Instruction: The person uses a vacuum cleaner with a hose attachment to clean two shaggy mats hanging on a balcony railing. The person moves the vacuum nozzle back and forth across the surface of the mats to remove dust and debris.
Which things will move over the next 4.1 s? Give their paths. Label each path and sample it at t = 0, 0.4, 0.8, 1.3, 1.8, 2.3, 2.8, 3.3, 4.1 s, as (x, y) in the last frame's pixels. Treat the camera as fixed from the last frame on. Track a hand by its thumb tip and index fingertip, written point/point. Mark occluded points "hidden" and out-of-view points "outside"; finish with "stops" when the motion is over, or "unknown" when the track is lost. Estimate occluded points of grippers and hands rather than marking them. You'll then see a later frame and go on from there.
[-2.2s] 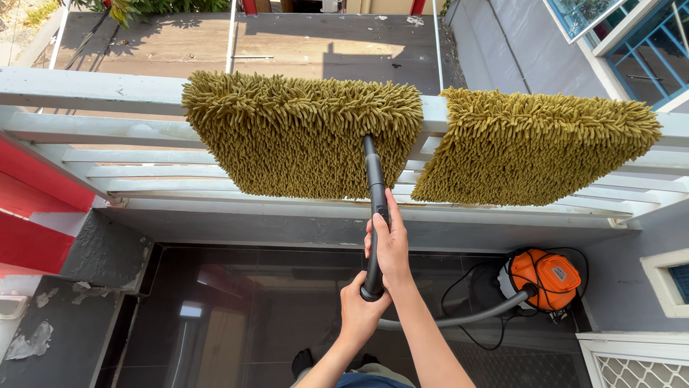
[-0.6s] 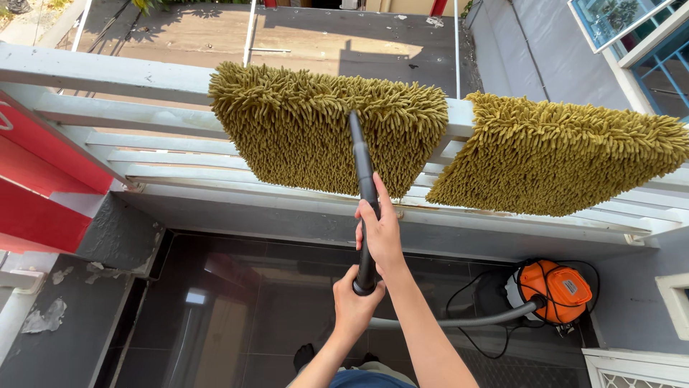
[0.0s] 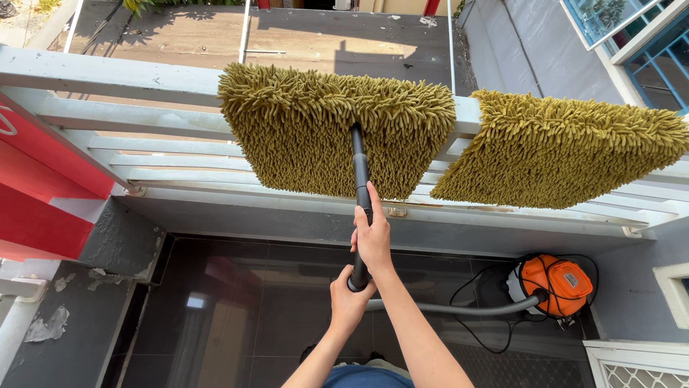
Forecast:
black vacuum wand with gray hose: (364, 200) (345, 212) (336, 201) (322, 183) (324, 197) (321, 198) (310, 181) (293, 171) (285, 176)
left hand: (374, 280)/(363, 284) (357, 288)/(353, 288) (353, 277)/(351, 277) (362, 251)/(360, 254) (369, 246)/(369, 249) (364, 241)/(365, 246) (358, 231)/(358, 235) (350, 225)/(350, 230) (335, 226)/(336, 232)
right hand: (357, 209)/(369, 182) (339, 218)/(353, 194) (328, 208)/(342, 180) (315, 196)/(324, 161) (320, 208)/(324, 175) (315, 206)/(317, 175) (305, 193)/(308, 160) (291, 187)/(293, 151) (274, 188)/(280, 154)

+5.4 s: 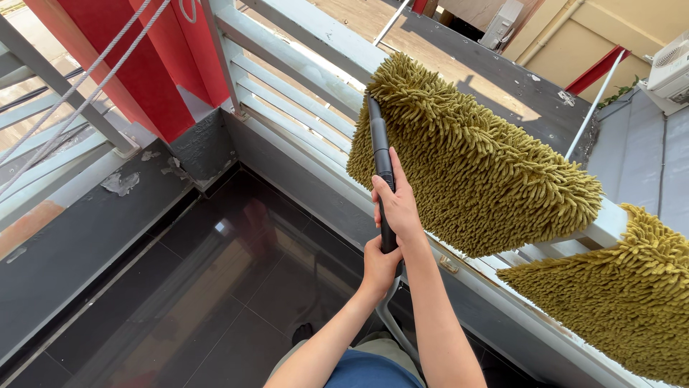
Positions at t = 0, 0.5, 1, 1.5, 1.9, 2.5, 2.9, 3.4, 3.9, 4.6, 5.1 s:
black vacuum wand with gray hose: (384, 174) (387, 178) (387, 179) (395, 178) (385, 194) (391, 193) (401, 183) (396, 200) (410, 188) (409, 191) (402, 208)
left hand: (408, 245)/(403, 251) (409, 246)/(406, 254) (411, 248)/(406, 256) (415, 250)/(410, 258) (408, 255)/(407, 262) (411, 259)/(410, 267) (419, 261)/(412, 268) (415, 267)/(412, 275) (422, 264)/(418, 271) (418, 271)/(411, 277) (412, 277)/(407, 286)
right hand: (375, 180)/(393, 150) (377, 182)/(396, 155) (379, 186)/(395, 159) (385, 185)/(404, 157) (377, 197)/(393, 174) (382, 199)/(399, 175) (393, 193)/(411, 164) (387, 205)/(405, 180) (401, 198)/(422, 168) (401, 202)/(422, 174) (395, 212)/(413, 191)

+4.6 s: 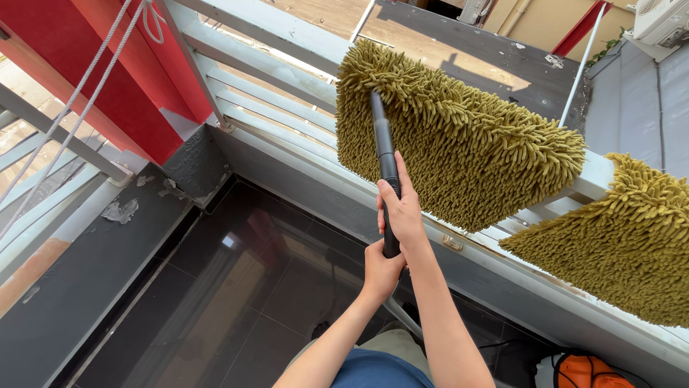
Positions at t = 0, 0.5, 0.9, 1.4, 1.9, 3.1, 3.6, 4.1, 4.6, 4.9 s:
black vacuum wand with gray hose: (389, 172) (386, 191) (392, 178) (395, 186) (391, 198) (406, 187) (409, 193) (407, 205) (413, 201) (412, 204)
left hand: (410, 250)/(405, 257) (406, 257)/(403, 267) (408, 258)/(403, 266) (409, 262)/(404, 270) (404, 268)/(401, 277) (416, 270)/(410, 277) (418, 272)/(411, 282) (417, 279)/(412, 288) stops
right hand: (380, 184)/(398, 154) (378, 195)/(394, 173) (382, 191)/(400, 163) (386, 194)/(404, 168) (385, 203)/(401, 183) (396, 199)/(416, 172) (398, 203)/(419, 176) (398, 212)/(416, 192) (403, 211)/(424, 186) (404, 211)/(424, 188)

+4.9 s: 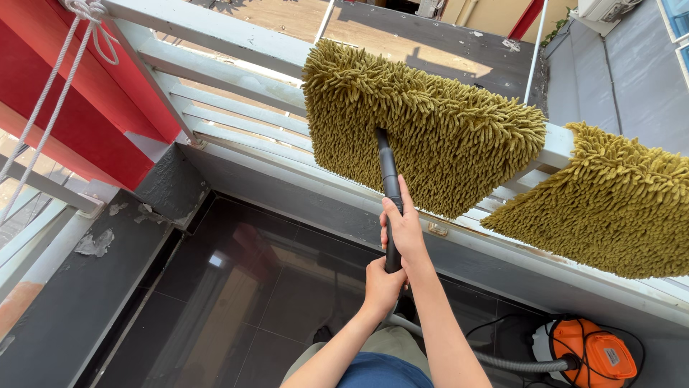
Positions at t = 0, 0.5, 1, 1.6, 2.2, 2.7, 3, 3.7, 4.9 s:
black vacuum wand with gray hose: (392, 193) (394, 194) (402, 189) (410, 193) (429, 207) (453, 210) (470, 218) (427, 194) (469, 198)
left hand: (408, 267)/(405, 277) (409, 270)/(405, 279) (417, 271)/(411, 278) (429, 269)/(425, 278) (448, 279)/(445, 288) (461, 289)/(457, 297) (471, 300)/(464, 307) (428, 278)/(419, 286) (448, 280)/(434, 284)
right hand: (384, 200)/(401, 176) (387, 203)/(403, 180) (395, 201)/(412, 174) (405, 201)/(419, 176) (427, 216)/(436, 188) (452, 221)/(462, 193) (469, 227)/(481, 201) (421, 204)/(440, 178) (463, 208)/(485, 186)

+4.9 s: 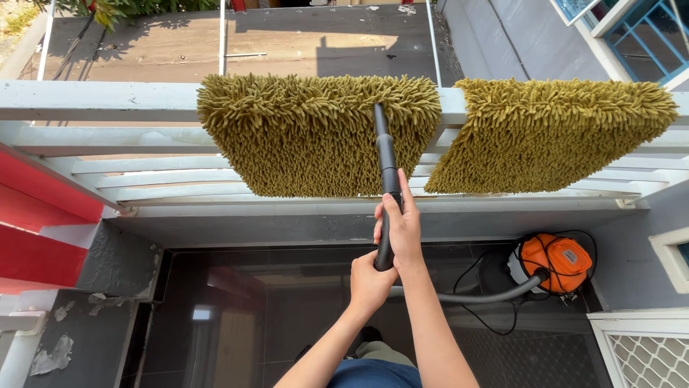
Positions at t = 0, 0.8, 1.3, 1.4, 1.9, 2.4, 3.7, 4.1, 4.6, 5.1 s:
black vacuum wand with gray hose: (391, 184) (403, 179) (351, 179) (371, 178) (357, 178) (412, 176) (367, 159) (425, 155) (387, 158) (434, 164)
left hand: (399, 263)/(390, 270) (404, 262)/(398, 270) (377, 256)/(373, 269) (390, 258)/(385, 269) (382, 256)/(378, 265) (413, 262)/(407, 269) (371, 214)/(383, 229) (421, 201)/(429, 218) (393, 214)/(402, 224) (435, 224)/(442, 234)
right hand: (387, 197)/(400, 169) (395, 189)/(413, 164) (346, 192)/(358, 162) (365, 192)/(378, 162) (351, 192)/(365, 160) (406, 187)/(421, 162) (364, 167)/(378, 126) (428, 152)/(444, 125) (388, 162)/(395, 130) (436, 170)/(447, 139)

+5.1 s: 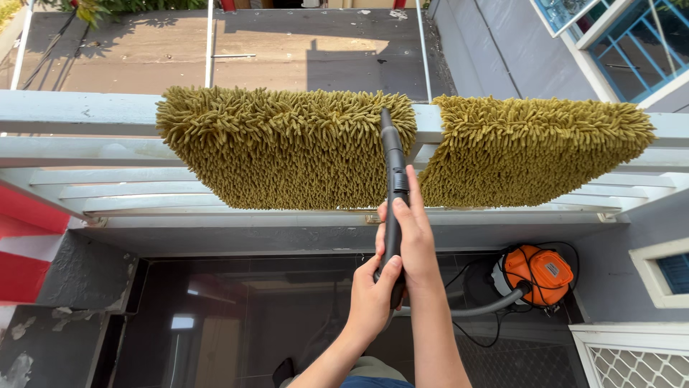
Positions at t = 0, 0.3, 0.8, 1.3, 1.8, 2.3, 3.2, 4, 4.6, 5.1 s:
black vacuum wand with gray hose: (397, 194) (351, 196) (382, 188) (286, 194) (295, 173) (284, 170) (270, 192) (218, 202) (190, 187) (239, 161)
left hand: (396, 258)/(406, 268) (361, 259)/(373, 265) (388, 247)/(398, 249) (303, 253)/(320, 257) (298, 222)/(317, 239) (287, 223)/(307, 242) (288, 253)/(304, 262) (244, 264)/(265, 272) (211, 241)/(235, 254) (248, 212)/(267, 225)
right hand: (397, 202)/(411, 167) (351, 205)/(357, 166) (383, 192)/(392, 155) (282, 200)/(288, 159) (292, 170)/(305, 131) (284, 168)/(298, 134) (270, 198)/(278, 159) (216, 211)/(225, 169) (186, 191)/(195, 150) (238, 157)/(249, 122)

